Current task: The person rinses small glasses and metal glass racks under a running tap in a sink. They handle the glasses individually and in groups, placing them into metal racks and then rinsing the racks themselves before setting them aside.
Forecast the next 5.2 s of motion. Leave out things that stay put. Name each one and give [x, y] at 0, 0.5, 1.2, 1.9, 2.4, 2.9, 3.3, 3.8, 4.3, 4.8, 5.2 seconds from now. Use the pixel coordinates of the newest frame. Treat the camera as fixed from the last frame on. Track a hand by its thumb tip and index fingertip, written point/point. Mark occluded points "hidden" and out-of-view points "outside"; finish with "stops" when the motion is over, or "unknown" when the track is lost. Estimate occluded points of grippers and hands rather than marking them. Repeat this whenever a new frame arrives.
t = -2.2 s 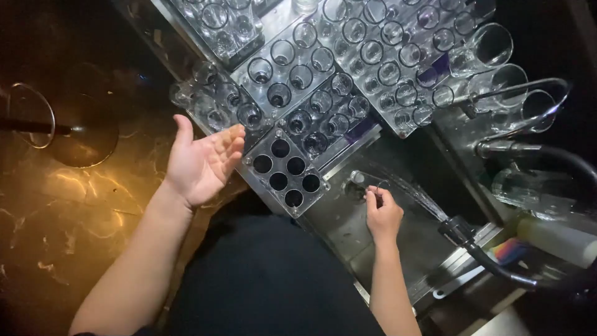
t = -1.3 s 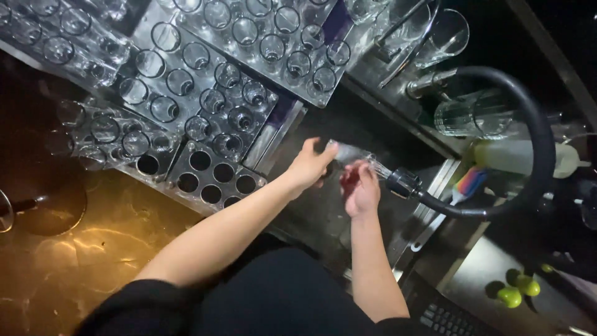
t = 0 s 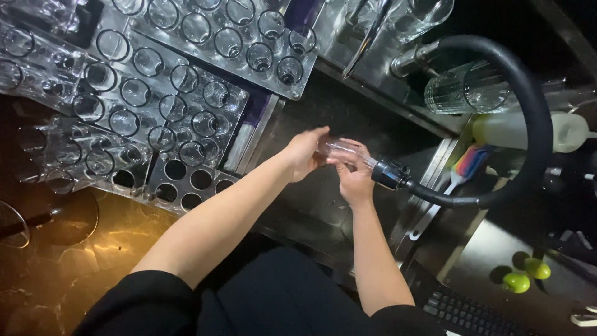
clear shot glass: [340, 151] [321, 144] [262, 196] [124, 196] [106, 190] stops
clear shot glass: hidden hidden [317, 164] [323, 146] [329, 148] [336, 150] [342, 157] [353, 151] [348, 151] [349, 157] [316, 151]
left hand: [327, 129]/[330, 136] [329, 157]/[323, 127] [265, 211]/[258, 173] [99, 191]/[144, 174] [132, 203]/[182, 192] [300, 196]/[299, 174] [332, 138]/[329, 145] [337, 136]/[338, 130] [337, 131]/[336, 121] [328, 153]/[335, 144] [306, 160]/[317, 141]
right hand: [328, 160]/[332, 156] [370, 143]/[382, 142] [331, 171]/[335, 169] [344, 153]/[345, 153] [350, 154]/[350, 155] [358, 156]/[359, 159] [347, 163]/[339, 164] [343, 164]/[345, 155] [339, 161]/[339, 158] [337, 164]/[340, 161] [336, 141]/[350, 129]

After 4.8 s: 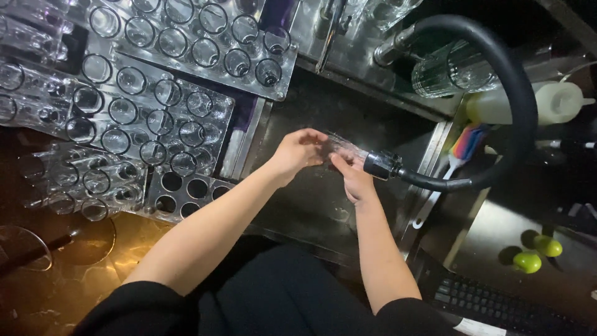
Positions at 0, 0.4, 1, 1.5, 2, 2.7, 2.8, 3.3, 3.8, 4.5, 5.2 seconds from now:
clear shot glass: [340, 149] [303, 146] [256, 192] [165, 212] [156, 188] stops
clear shot glass: hidden hidden [326, 156] [315, 157] [322, 157] [329, 143] [329, 147] [332, 147] [325, 152] [287, 161] [205, 206]
left hand: [320, 147]/[326, 138] [296, 157]/[304, 137] [264, 202]/[255, 168] [151, 197]/[196, 189] [166, 208]/[225, 203] [322, 143]/[326, 132] [323, 150]/[333, 140] [313, 137]/[322, 129] [312, 138]/[315, 139] [285, 174]/[280, 147] [191, 192]/[205, 187]
right hand: [330, 158]/[333, 155] [332, 135]/[345, 122] [333, 158]/[339, 156] [334, 136]/[335, 147] [337, 146]/[342, 158] [341, 145]/[328, 145] [330, 145]/[324, 145] [335, 151]/[333, 147] [322, 160]/[322, 158] [337, 139]/[341, 136] [317, 150]/[329, 146]

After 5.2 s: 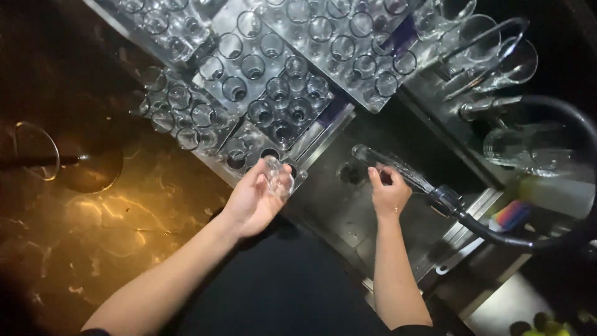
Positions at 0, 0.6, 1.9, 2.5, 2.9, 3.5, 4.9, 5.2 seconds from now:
clear shot glass: [277, 176] [268, 158] stops
clear shot glass: [371, 158] [384, 163] [398, 173] [396, 173] [384, 163] [358, 179] [289, 178] [289, 178]
clear shot glass: hidden hidden hidden hidden hidden [383, 156] [384, 166] [400, 177]
left hand: [266, 160]/[280, 160] [292, 180]/[318, 195] [382, 157]/[387, 154] [386, 160]/[388, 157] [382, 171]/[371, 152] [351, 195]/[352, 167] [391, 172]/[360, 152] [393, 180]/[397, 174]
right hand: [369, 170]/[380, 171] [376, 172]/[386, 176] [385, 177]/[390, 175] [389, 176]/[387, 175] [393, 173]/[401, 160] [383, 162]/[380, 163] [400, 176]/[402, 181] [398, 181]/[389, 186]

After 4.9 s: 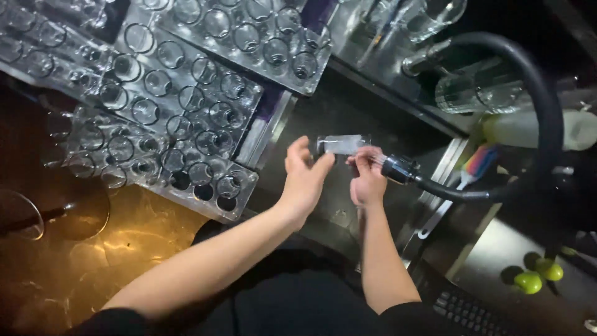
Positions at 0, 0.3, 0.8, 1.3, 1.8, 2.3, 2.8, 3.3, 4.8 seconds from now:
clear shot glass: [341, 146] [354, 154] [359, 153] [352, 154] [333, 146] [310, 167] [287, 186] [240, 244] [170, 186]
clear shot glass: hidden hidden hidden hidden hidden hidden hidden [347, 139] [347, 156]
left hand: [332, 156]/[303, 141] [344, 161]/[347, 153] [347, 143]/[348, 139] [335, 144]/[340, 131] [340, 148]/[317, 132] [317, 182]/[298, 150] [308, 202]/[287, 169] [228, 216]/[255, 213] [337, 138]/[339, 141]
right hand: [360, 151]/[362, 157] [356, 158]/[347, 166] [353, 161]/[355, 152] [345, 160]/[349, 156] [357, 157]/[368, 152] [333, 136]/[334, 122] [344, 138]/[354, 133] [355, 151]/[360, 152] [349, 151]/[342, 156]

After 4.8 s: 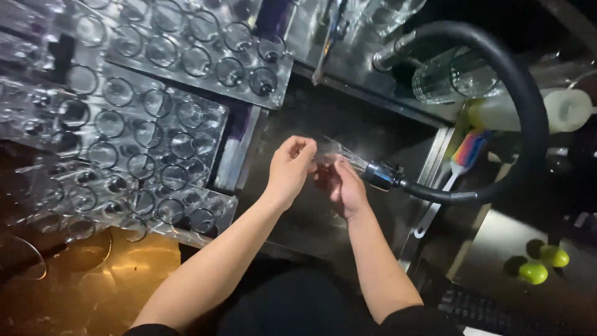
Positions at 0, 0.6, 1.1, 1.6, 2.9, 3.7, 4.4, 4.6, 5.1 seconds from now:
clear shot glass: [328, 161] [332, 157] [333, 159] [285, 200] [223, 282] [168, 245] [168, 235] stops
clear shot glass: hidden hidden hidden hidden [313, 162] [321, 154] [329, 147] [326, 154] [336, 151]
left hand: [313, 144]/[317, 146] [309, 154]/[318, 135] [317, 151]/[315, 149] [290, 209]/[292, 196] [218, 299]/[235, 263] [194, 237]/[164, 230] [311, 208]/[303, 189] [295, 141]/[315, 148] [326, 160]/[327, 135]
right hand: [331, 153]/[324, 160] [330, 168]/[328, 164] [331, 168]/[330, 166] [287, 162]/[294, 153] [306, 159]/[310, 158] [310, 159]/[320, 145] [319, 149]/[337, 134] [316, 159]/[346, 133] [335, 144]/[342, 137]

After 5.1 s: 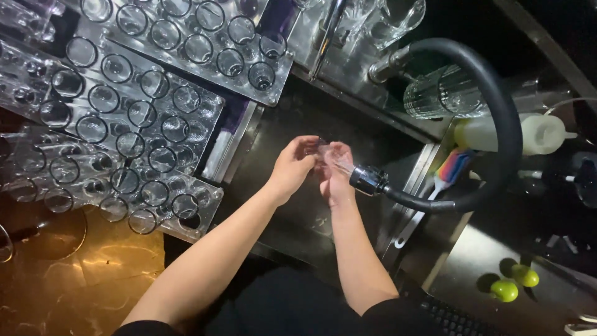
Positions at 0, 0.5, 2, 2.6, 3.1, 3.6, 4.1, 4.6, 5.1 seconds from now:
clear shot glass: [326, 155] [322, 161] [202, 232] [181, 229] stops
clear shot glass: hidden hidden [308, 163] [310, 159] [321, 151] [333, 164] [336, 159] [320, 159] [300, 183]
left hand: [315, 162]/[319, 139] [302, 143]/[310, 165] [190, 222]/[219, 213] [150, 238]/[220, 227] [278, 188]/[283, 183] [318, 165]/[323, 144] [330, 152]/[322, 149] [320, 173]/[317, 148] [304, 192]/[308, 166]
right hand: [326, 149]/[333, 143] [313, 166]/[336, 137] [313, 166]/[312, 162] [318, 165]/[317, 165] [338, 164]/[339, 168] [340, 165]/[338, 169] [335, 166]/[340, 162] [358, 155]/[374, 130] [378, 95]/[423, 70]

